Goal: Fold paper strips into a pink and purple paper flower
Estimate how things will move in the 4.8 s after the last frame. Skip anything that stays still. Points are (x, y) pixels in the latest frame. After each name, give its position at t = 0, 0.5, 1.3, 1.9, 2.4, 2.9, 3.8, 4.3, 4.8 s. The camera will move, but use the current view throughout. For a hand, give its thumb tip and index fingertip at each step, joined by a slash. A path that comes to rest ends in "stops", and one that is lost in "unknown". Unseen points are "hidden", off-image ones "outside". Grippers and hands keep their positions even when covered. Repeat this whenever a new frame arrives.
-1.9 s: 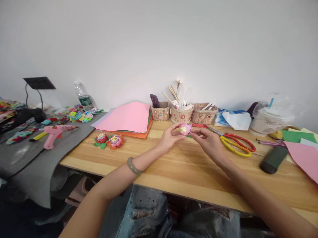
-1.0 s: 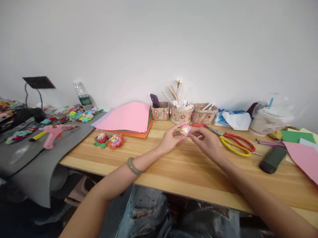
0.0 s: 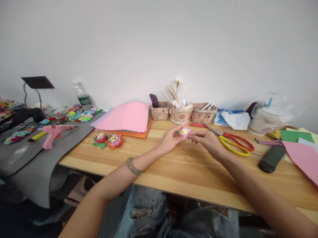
left hand: (187, 139)/(186, 125) (187, 139)/(186, 126) (188, 139)/(187, 127) (188, 140)/(187, 127) (188, 141)/(188, 128) (187, 141)/(187, 128) (187, 134)/(181, 127) (184, 132)/(179, 126) (187, 134)/(181, 125)
right hand: (188, 136)/(186, 137) (191, 137)/(186, 137) (188, 137)/(188, 139) (189, 137)/(188, 138) (189, 138)/(190, 141) (189, 138)/(190, 140) (189, 135)/(186, 135) (191, 135)/(185, 130) (192, 132)/(188, 130)

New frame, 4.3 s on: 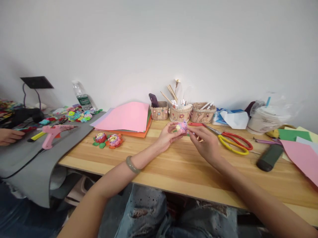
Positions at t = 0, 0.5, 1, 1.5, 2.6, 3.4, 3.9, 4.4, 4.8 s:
left hand: (183, 131)/(178, 125) (186, 134)/(180, 125) (186, 137)/(186, 127) stops
right hand: (190, 134)/(184, 130) (191, 131)/(187, 129) (188, 132)/(188, 134) stops

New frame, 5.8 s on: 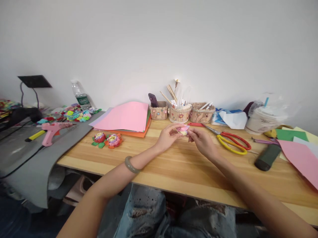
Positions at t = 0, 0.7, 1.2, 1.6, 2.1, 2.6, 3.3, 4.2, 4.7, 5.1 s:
right hand: (187, 131)/(187, 137) (187, 131)/(187, 137) (187, 133)/(186, 136) (187, 133)/(185, 135) (186, 136)/(186, 138) (187, 136)/(186, 137) (187, 135)/(187, 139) (187, 136)/(187, 140) stops

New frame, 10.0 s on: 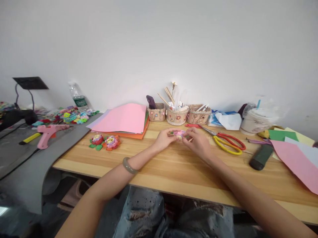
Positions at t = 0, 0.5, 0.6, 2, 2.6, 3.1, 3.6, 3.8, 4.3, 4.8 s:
left hand: (181, 139)/(181, 130) (180, 139)/(182, 131) (180, 138)/(182, 130) (178, 133)/(176, 128) (179, 134)/(175, 127) (179, 135)/(174, 126) (180, 136)/(174, 126) (181, 137)/(176, 126) stops
right hand: (183, 138)/(182, 138) (183, 137)/(182, 138) (183, 137)/(181, 138) (187, 131)/(183, 131) (184, 136)/(177, 132) (185, 133)/(181, 132) (183, 135)/(182, 134) (184, 135)/(182, 134) (186, 135)/(183, 136) (183, 137)/(181, 139)

